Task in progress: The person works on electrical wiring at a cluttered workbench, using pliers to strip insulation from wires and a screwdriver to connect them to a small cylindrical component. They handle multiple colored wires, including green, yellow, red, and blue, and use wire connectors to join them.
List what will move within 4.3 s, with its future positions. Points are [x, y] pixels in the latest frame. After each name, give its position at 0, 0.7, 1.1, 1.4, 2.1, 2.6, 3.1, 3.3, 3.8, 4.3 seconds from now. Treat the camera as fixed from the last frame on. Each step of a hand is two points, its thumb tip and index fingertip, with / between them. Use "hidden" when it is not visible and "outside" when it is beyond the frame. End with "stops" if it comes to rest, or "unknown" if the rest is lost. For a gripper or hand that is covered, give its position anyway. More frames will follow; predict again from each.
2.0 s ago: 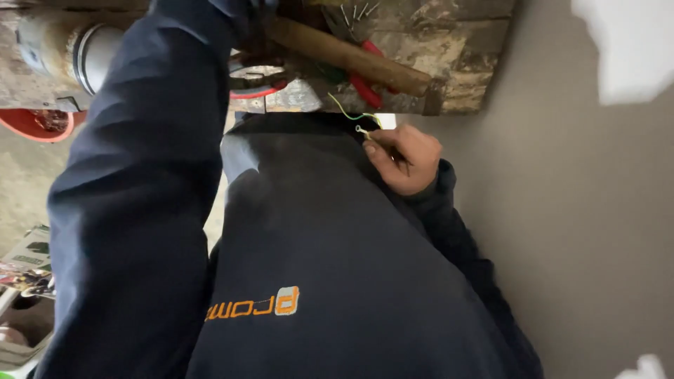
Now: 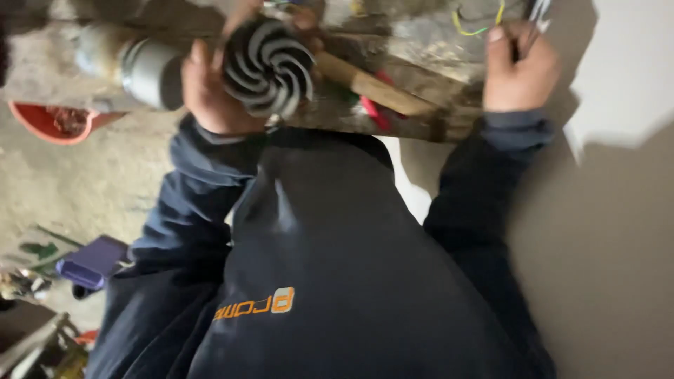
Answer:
round metal impeller with spiral vanes: [269, 68] [216, 119] [142, 190] [74, 253] [25, 318] outside hidden hidden hidden hidden
screwdriver with black and orange handle: [533, 23] outside hidden hidden hidden hidden hidden hidden hidden hidden
yellow-green wire: [476, 29] outside stops
left hand: [199, 47]/[264, 3] [170, 108]/[214, 69] [132, 188]/[133, 167] [73, 256]/[67, 242] [101, 328]/[108, 320] [44, 340]/[61, 333] [59, 339]/[75, 332] [91, 349]/[102, 344] [157, 317]/[165, 304] [217, 244]/[226, 233]
right hand: [501, 38]/[505, 39] outside [358, 26]/outside [78, 258]/[56, 240] [14, 324]/[21, 314] outside [39, 363]/[36, 353] outside/[80, 371] [169, 374]/[177, 360] [216, 275]/[224, 261]

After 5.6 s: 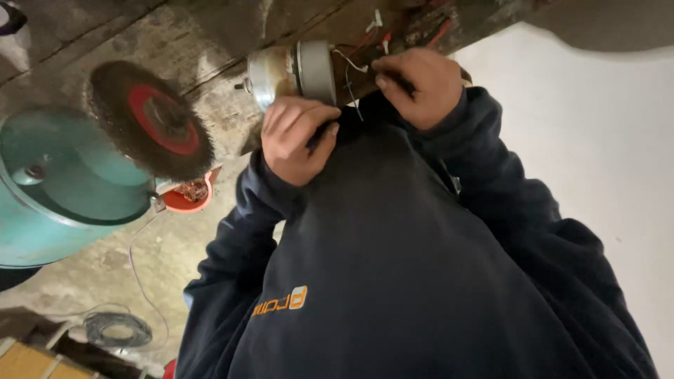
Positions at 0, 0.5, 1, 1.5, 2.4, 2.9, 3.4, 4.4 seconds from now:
grey cylindrical electric motor: [292, 76] [299, 83] [276, 102] [328, 124] [326, 149] [330, 146] [329, 138] [320, 136]
pliers with black and red handles: [423, 34] [423, 34] [423, 34] [423, 34] [423, 34] [423, 34] [375, 64] [436, 59]
blue wire: [353, 97] [347, 114] [379, 115] [401, 121] [356, 60] [330, 25] [339, 33] [343, 36]
short red wire: [360, 45] [344, 55] [327, 64] [352, 95] [331, 88] [330, 86] [294, 82] [284, 79]
short white wire: [349, 60] [335, 61] [321, 63] [324, 70] [332, 86] [351, 88] [322, 88] [311, 89]
short black wire: hidden hidden hidden hidden [322, 85] [310, 80] [298, 76] [294, 73]
left hand: [334, 125]/[334, 109] [331, 94]/[284, 48] [303, 114]/[252, 77] [324, 139]/[306, 89] [336, 119]/[322, 111] [335, 98]/[329, 88] [312, 99]/[315, 92] [302, 95]/[310, 90]
right hand: [382, 78]/[380, 63] [338, 71]/[326, 54] [337, 70]/[317, 61] [393, 80]/[362, 92] [360, 92]/[315, 38] [433, 50]/[424, 27] [400, 79]/[376, 39] [437, 92]/[426, 55]

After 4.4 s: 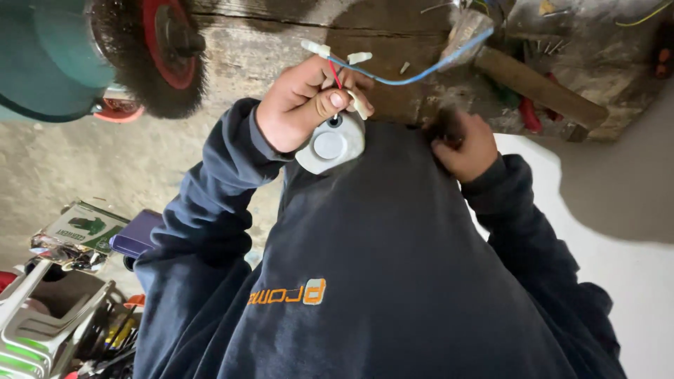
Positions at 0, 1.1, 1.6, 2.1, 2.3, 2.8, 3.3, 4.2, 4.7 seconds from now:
grey cylindrical electric motor: [332, 142] [338, 139] [345, 140] [343, 139] [342, 134] [315, 111] [319, 110] [336, 42] [336, 36]
pliers with black and red handles: [448, 126] [382, 103] [402, 91] [403, 80] [396, 93] [407, 96] hidden hidden hidden
blue wire: [416, 77] [422, 42] [435, 33] [429, 56] [423, 51] [371, 23] [379, 20] outside [423, 28]
short red wire: [335, 74] [356, 66] [369, 75] [368, 64] [347, 32] [300, 18] [308, 23] outside outside
short white wire: [354, 99] [373, 92] [387, 95] [381, 93] [365, 67] [310, 54] [323, 55] outside [385, 17]
short black wire: [343, 72] [349, 68] hidden hidden hidden [311, 20] [320, 23] hidden hidden
left hand: [340, 97]/[347, 95] [355, 87]/[371, 74] [363, 94]/[381, 83] [362, 90]/[381, 84] [351, 63]/[370, 58] [310, 50]/[315, 55] [320, 53]/[320, 54] outside [353, 14]/outside
right hand: [431, 150]/[439, 115] [407, 79]/[404, 61] [409, 80]/[407, 46] [404, 76]/[401, 44] [408, 87]/[400, 57] [411, 115]/[424, 78] [374, 141]/[383, 81] [318, 50]/outside [399, 56]/[403, 30]

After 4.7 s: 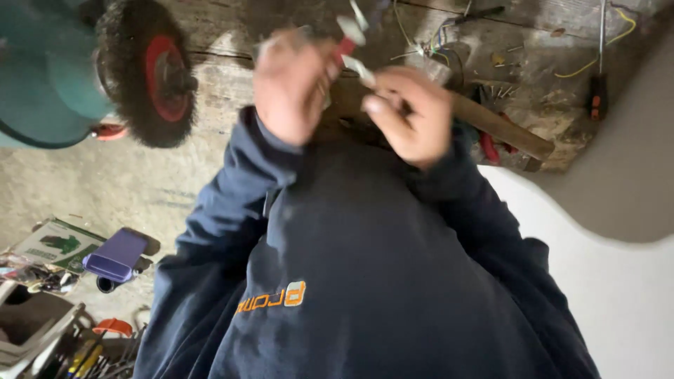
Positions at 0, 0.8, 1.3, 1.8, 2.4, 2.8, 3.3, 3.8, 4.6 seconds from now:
grey cylindrical electric motor: [318, 74] [317, 66] [317, 66] [317, 66] [317, 66] [289, 60] [226, 54] stops
pliers with black and red handles: hidden [404, 137] [404, 137] [404, 137] [404, 137] [404, 137] [404, 137] [384, 132] [393, 158]
blue wire: [391, 75] [432, 158] [422, 160] [438, 163] hidden hidden hidden hidden hidden
short red wire: [343, 48] [420, 161] [414, 159] [416, 161] [452, 169] [430, 153] hidden hidden hidden
short white wire: [357, 67] [402, 190] [334, 142] [399, 81] [407, 76] stops
short black wire: hidden hidden [327, 116] [347, 103] [371, 88] stops
left hand: [329, 64]/[333, 50] [394, 184]/[398, 179] [324, 134]/[329, 133] [391, 106]/[405, 86] [313, 96]/[308, 31] [266, 86]/[274, 31] [406, 153]/[404, 154] [341, 152]/[345, 146] [345, 143]/[341, 140]
right hand: [370, 99]/[373, 78] [468, 144]/[440, 155] [483, 144]/[464, 154] [468, 145]/[453, 154] [479, 141]/[470, 154] [481, 134]/[467, 140] [408, 149]/[416, 136] [387, 149]/[403, 116] [389, 188]/[388, 149]

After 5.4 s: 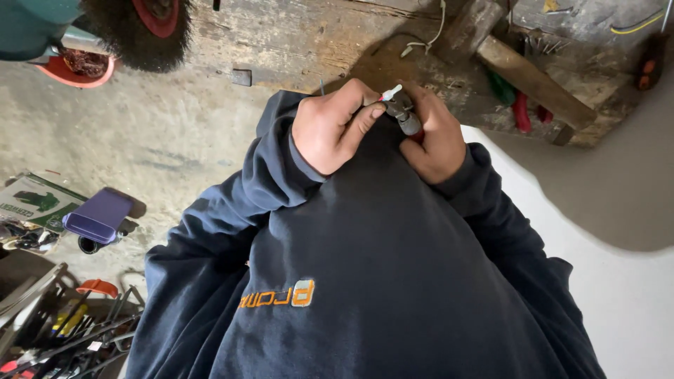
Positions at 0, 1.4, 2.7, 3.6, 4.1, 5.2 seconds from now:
pliers with black and red handles: [406, 118] [400, 121] [437, 96] [472, 115] [476, 119] [427, 134]
blue wire: [322, 87] [364, 78] [324, 55] [342, 48] [355, 42] [355, 42]
short red wire: [378, 100] hidden outside stops
short black wire: [392, 39] [392, 39] hidden hidden [409, 83] [389, 133]
left hand: [380, 109]/[371, 104] [389, 109]/[397, 103] [391, 65]/[379, 58] [384, 41]/[416, 11] [393, 106]/[412, 65] [393, 152]/[378, 146]
right hand: [408, 138]/[403, 82] [393, 126]/[405, 114] [426, 117]/[454, 82] [442, 143]/[450, 98] [459, 133]/[475, 103] [430, 138]/[433, 97]

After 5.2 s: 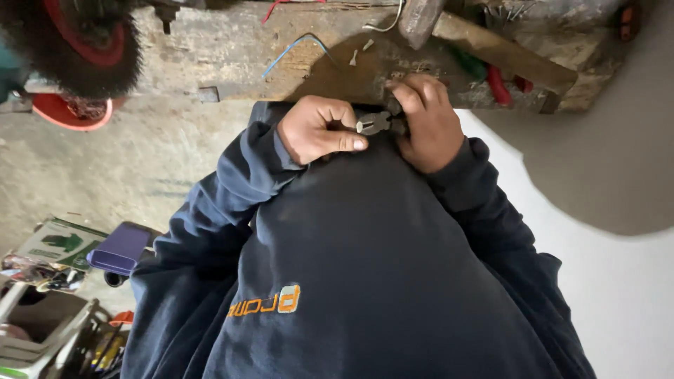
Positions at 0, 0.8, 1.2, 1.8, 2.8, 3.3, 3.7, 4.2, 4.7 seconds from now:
pliers with black and red handles: [390, 122] [388, 124] [393, 120] [392, 108] [403, 96] [422, 113] [415, 118] [414, 110] [438, 123]
short white wire: [394, 21] [394, 21] [394, 21] [394, 21] [394, 21] outside [379, 2] outside [412, 124]
short black wire: [356, 127] [360, 128] [368, 122] hidden [290, 25] stops
left hand: [363, 146]/[348, 142] [366, 147]/[345, 145] [373, 140]/[369, 115] [366, 108]/[375, 100] [359, 65]/[353, 42] [371, 44]/[376, 14] [363, 44]/[365, 17] [373, 31]/[373, 13] [380, 147]/[393, 133]
right hand: [401, 127]/[391, 84] [397, 122]/[387, 93] [389, 117]/[392, 102] [393, 113]/[397, 94] [410, 114]/[417, 88] [417, 128]/[427, 101] [410, 131]/[421, 100] [412, 126]/[420, 100] [413, 139]/[406, 119]

